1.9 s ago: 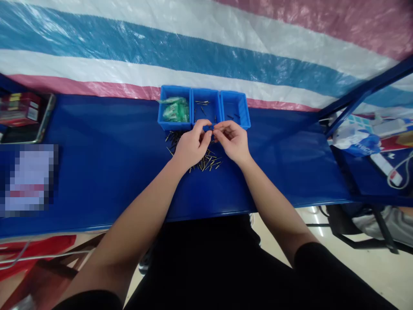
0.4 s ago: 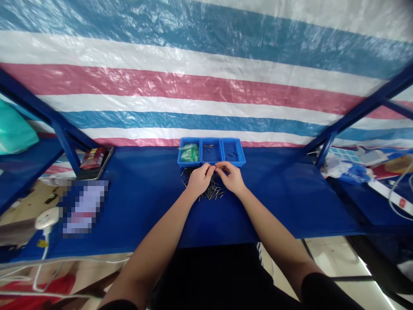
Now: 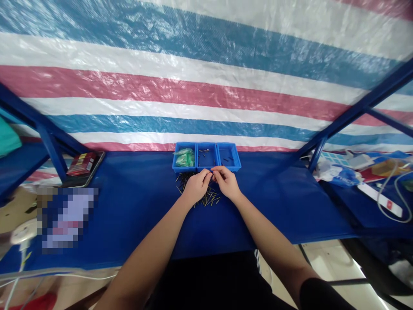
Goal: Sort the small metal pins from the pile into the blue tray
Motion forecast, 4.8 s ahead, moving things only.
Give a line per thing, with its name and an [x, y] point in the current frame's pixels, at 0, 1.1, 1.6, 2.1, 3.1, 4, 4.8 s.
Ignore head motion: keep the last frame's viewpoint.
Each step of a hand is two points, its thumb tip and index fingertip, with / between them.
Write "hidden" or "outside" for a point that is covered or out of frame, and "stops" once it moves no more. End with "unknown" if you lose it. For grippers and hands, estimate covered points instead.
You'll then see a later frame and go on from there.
right hand: [215, 172]/[211, 170] [215, 178]/[210, 176] [215, 182]/[211, 181] [215, 182]/[212, 181] [215, 180]/[215, 179] [212, 175]/[211, 173] [214, 172]/[212, 176]

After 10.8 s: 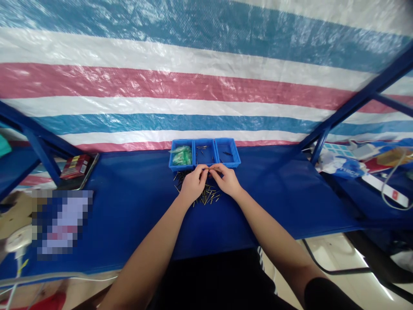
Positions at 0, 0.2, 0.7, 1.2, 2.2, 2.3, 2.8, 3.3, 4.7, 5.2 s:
right hand: [211, 172]/[209, 169] [211, 171]/[209, 170] [211, 171]/[210, 174] [211, 171]/[210, 175] [211, 172]/[211, 176] stops

